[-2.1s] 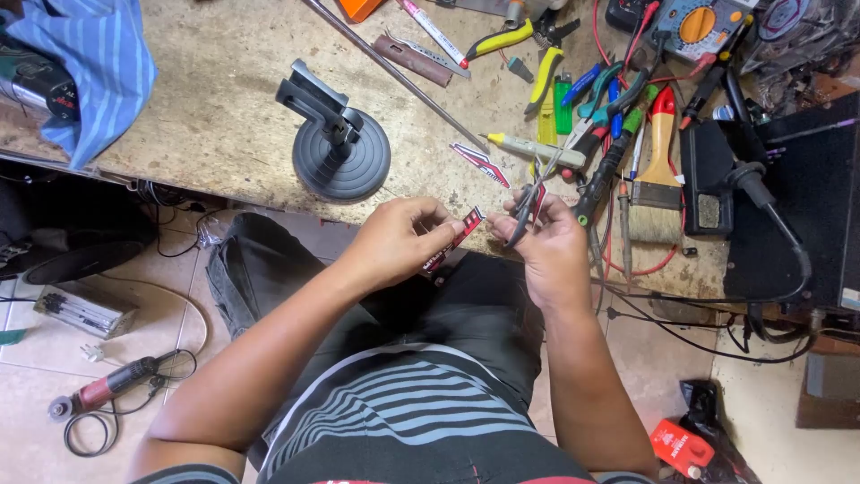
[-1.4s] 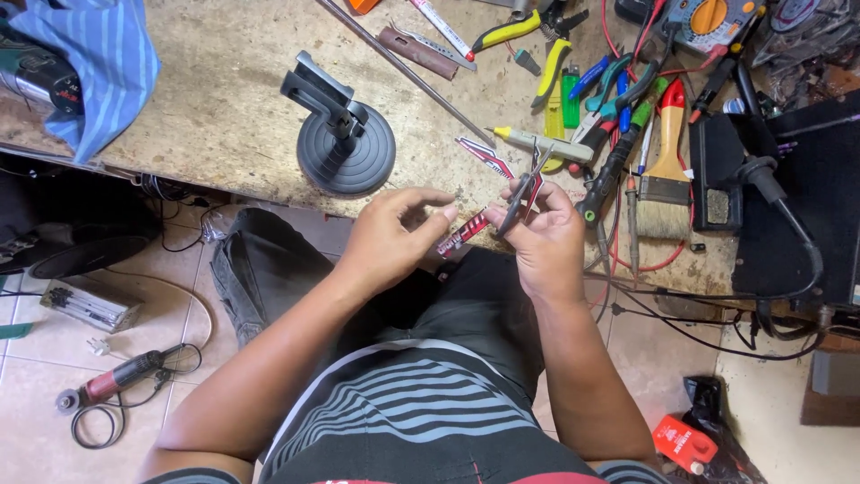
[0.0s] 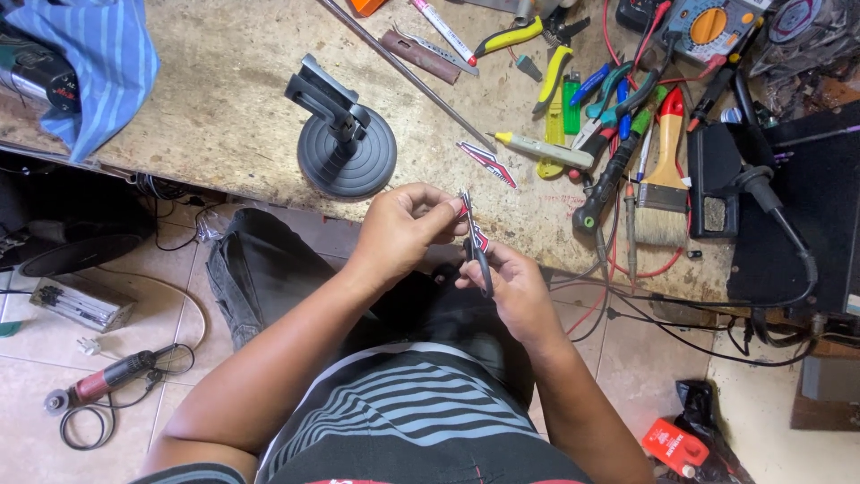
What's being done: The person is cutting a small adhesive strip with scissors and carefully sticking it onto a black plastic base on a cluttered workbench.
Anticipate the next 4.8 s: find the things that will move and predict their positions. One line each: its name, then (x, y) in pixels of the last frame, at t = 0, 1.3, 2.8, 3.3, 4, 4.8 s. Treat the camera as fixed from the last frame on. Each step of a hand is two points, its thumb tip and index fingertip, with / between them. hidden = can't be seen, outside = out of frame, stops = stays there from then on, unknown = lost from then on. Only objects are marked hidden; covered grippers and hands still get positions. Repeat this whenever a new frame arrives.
black-handled scissors: (477, 245) (475, 247) (493, 225) (488, 200) (491, 191) (495, 181)
red lettered sticker strip: (460, 211) (459, 212) (426, 197) (412, 202) (356, 178) (334, 160)
red and white sticker offcut: (481, 241) (488, 242) (485, 327) stops
left hand: (463, 206)/(461, 210) (459, 206)/(459, 210) (434, 194)/(400, 164) (399, 195)/(391, 189) (330, 174)/(330, 178) (309, 149)/(304, 144)
right hand: (466, 261)/(461, 256) (466, 268)/(466, 265) (453, 244)/(488, 204) (458, 223)/(488, 193) (422, 179)/(433, 154) (341, 212)/(381, 133)

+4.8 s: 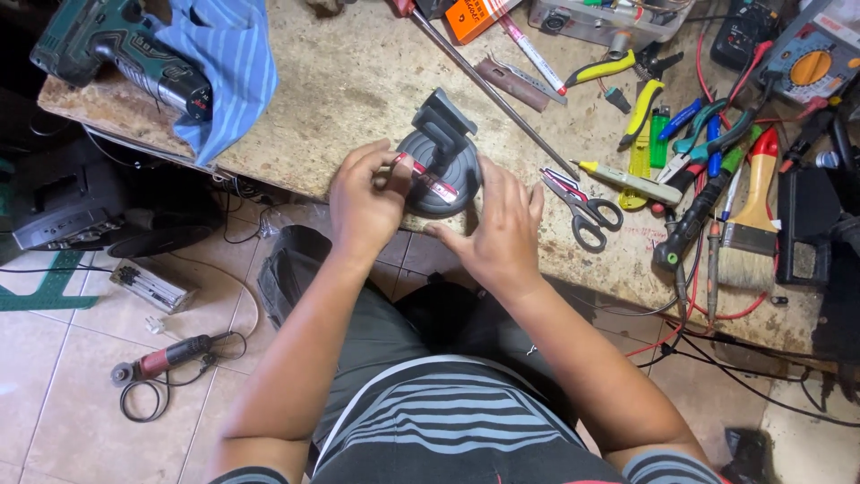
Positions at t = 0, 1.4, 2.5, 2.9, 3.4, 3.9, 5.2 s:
red lettered sticker strip: (427, 177) (451, 194) (420, 174) (440, 209) (452, 194) stops
left hand: (406, 166)/(402, 160) (407, 193)/(427, 224) (400, 159)/(402, 162) (410, 182)/(424, 210) (413, 185)/(431, 191) (424, 233)/(436, 213) (423, 220)/(463, 241)
right hand: (431, 227)/(479, 156) (425, 254)/(444, 204) (443, 234)/(491, 177) (450, 245)/(483, 198) (463, 233)/(488, 198) (472, 239)/(485, 203) (458, 238)/(469, 187)

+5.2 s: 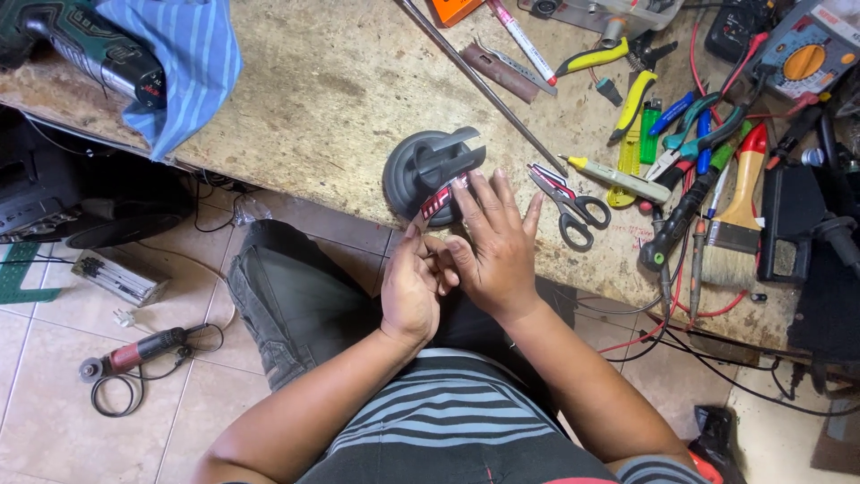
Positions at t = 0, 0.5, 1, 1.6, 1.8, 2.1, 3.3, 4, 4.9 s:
red lettered sticker strip: (442, 196) (442, 197) (444, 193) (443, 195) (445, 193) (449, 193) (470, 183) (463, 183) (496, 248)
left hand: (407, 221)/(449, 243) (367, 233)/(374, 210) (416, 223)/(418, 210) (425, 237)/(436, 216) (424, 236)/(430, 216) (416, 224)/(406, 213) (430, 176)/(426, 160) (424, 177)/(425, 159) (498, 235)/(505, 224)
right hand: (444, 241)/(455, 185) (430, 249)/(446, 188) (412, 287)/(416, 220) (434, 250)/(453, 181) (436, 245)/(461, 178) (493, 181)/(507, 146) (514, 185)/(519, 162) (511, 187)/(525, 153) (526, 228)/(521, 190)

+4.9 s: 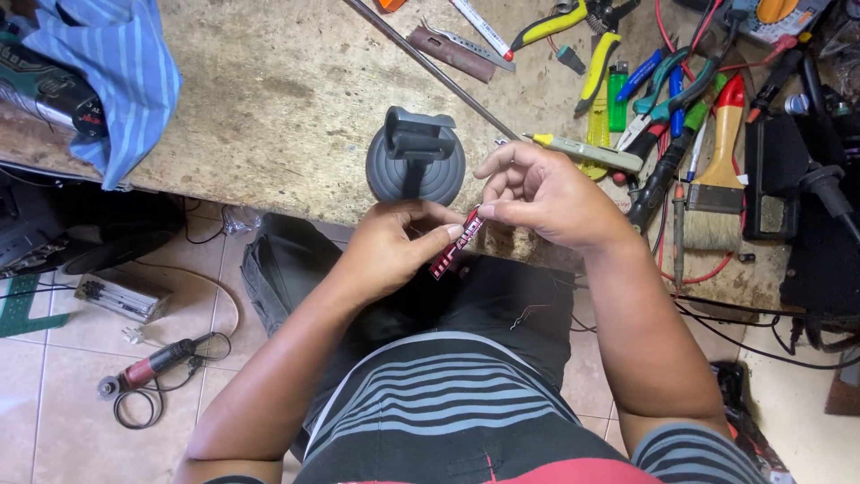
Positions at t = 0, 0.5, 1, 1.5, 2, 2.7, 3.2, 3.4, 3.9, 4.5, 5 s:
red lettered sticker strip: (456, 242) (422, 199) (419, 187) (418, 187) (419, 180) (413, 177) (410, 176) (406, 176) (407, 175) (419, 177) (423, 177)
left hand: (455, 228)/(462, 215) (365, 180)/(365, 162) (383, 194)/(366, 172) (382, 178)/(364, 155) (381, 174)/(357, 146) (382, 172)/(358, 145) (383, 173)/(356, 144) (369, 167)/(346, 142) (430, 245)/(406, 189) (449, 247)/(402, 178) (476, 257)/(443, 180)
right hand: (484, 217)/(475, 179) (460, 189)/(474, 181) (457, 179)/(470, 176) (462, 198)/(458, 188) (439, 216)/(438, 192) (419, 234)/(424, 187) (406, 249)/(408, 198) (407, 251)/(407, 205) (413, 250)/(408, 204) (420, 249)/(443, 199) (462, 244)/(480, 215)

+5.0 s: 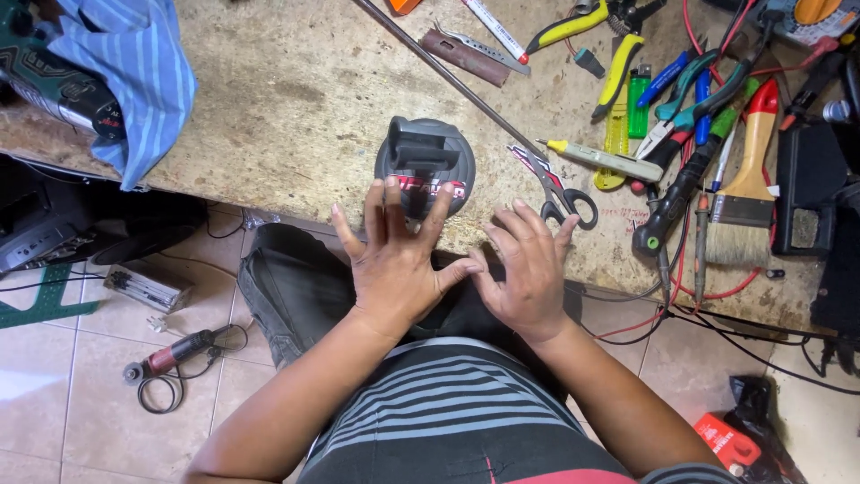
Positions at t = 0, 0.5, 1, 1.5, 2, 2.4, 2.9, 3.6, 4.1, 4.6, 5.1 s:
red lettered sticker strip: (429, 186) (426, 186) (402, 179) (420, 182) (418, 183) (417, 183) (418, 178) (427, 186) (424, 188) (448, 189) (404, 213)
black round-base microphone stand: (425, 167) (425, 167) (425, 167) (425, 167) (425, 167) (425, 167) (425, 167) (425, 167) (421, 168) (424, 173) (407, 194)
left hand: (482, 268)/(450, 188) (486, 269)/(466, 191) (430, 270)/(398, 192) (436, 246)/(405, 176) (427, 252)/(377, 178) (418, 255)/(366, 184) (418, 236)/(402, 178) (424, 237)/(397, 180) (416, 203)/(396, 168) (425, 182)/(417, 144) (388, 215)/(374, 197)
right hand: (468, 253)/(486, 224) (472, 257)/(487, 226) (445, 232)/(446, 192) (420, 228)/(426, 182) (422, 238)/(447, 184) (431, 246)/(454, 196) (416, 231)/(423, 180) (435, 238)/(458, 191) (453, 229)/(495, 178) (489, 240)/(516, 209) (466, 221)/(474, 195)

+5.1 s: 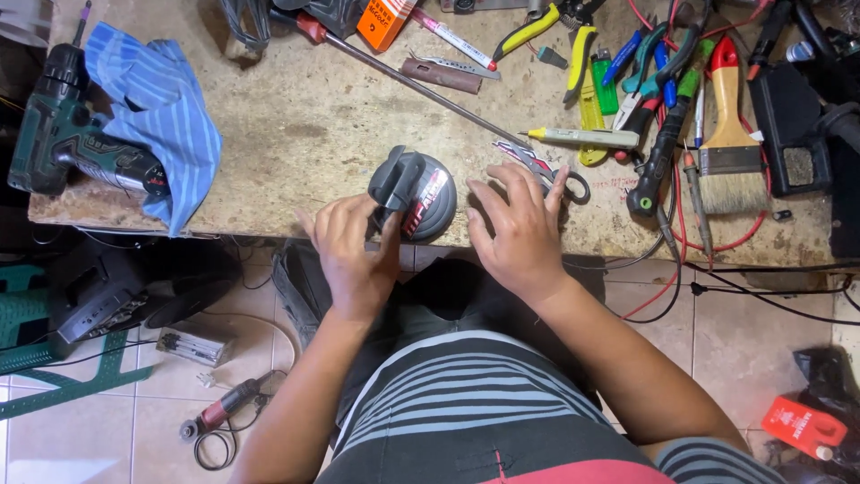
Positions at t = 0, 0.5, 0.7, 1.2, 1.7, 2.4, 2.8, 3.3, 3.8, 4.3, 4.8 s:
red lettered sticker strip: (425, 200) (425, 200) (425, 200) (425, 200) (425, 200) (425, 200) (425, 200) (425, 198) (423, 197) (432, 195) (451, 189)
left hand: (398, 215)/(384, 201) (407, 243)/(397, 228) (400, 236)/(387, 225) (395, 237)/(387, 217) (405, 230)/(400, 221) (407, 238)/(405, 224) (418, 241)/(385, 205) (434, 244)/(372, 169) (424, 240)/(396, 128) (431, 240)/(422, 213) (466, 241)/(445, 193)
right hand: (470, 211)/(472, 187) (448, 207)/(445, 177) (452, 202)/(452, 175) (452, 178)/(446, 162) (447, 174)/(441, 162) (451, 178)/(446, 162) (453, 178)/(447, 164) (457, 177)/(450, 162) (450, 207)/(446, 191) (444, 209)/(444, 186) (473, 193)/(469, 161)

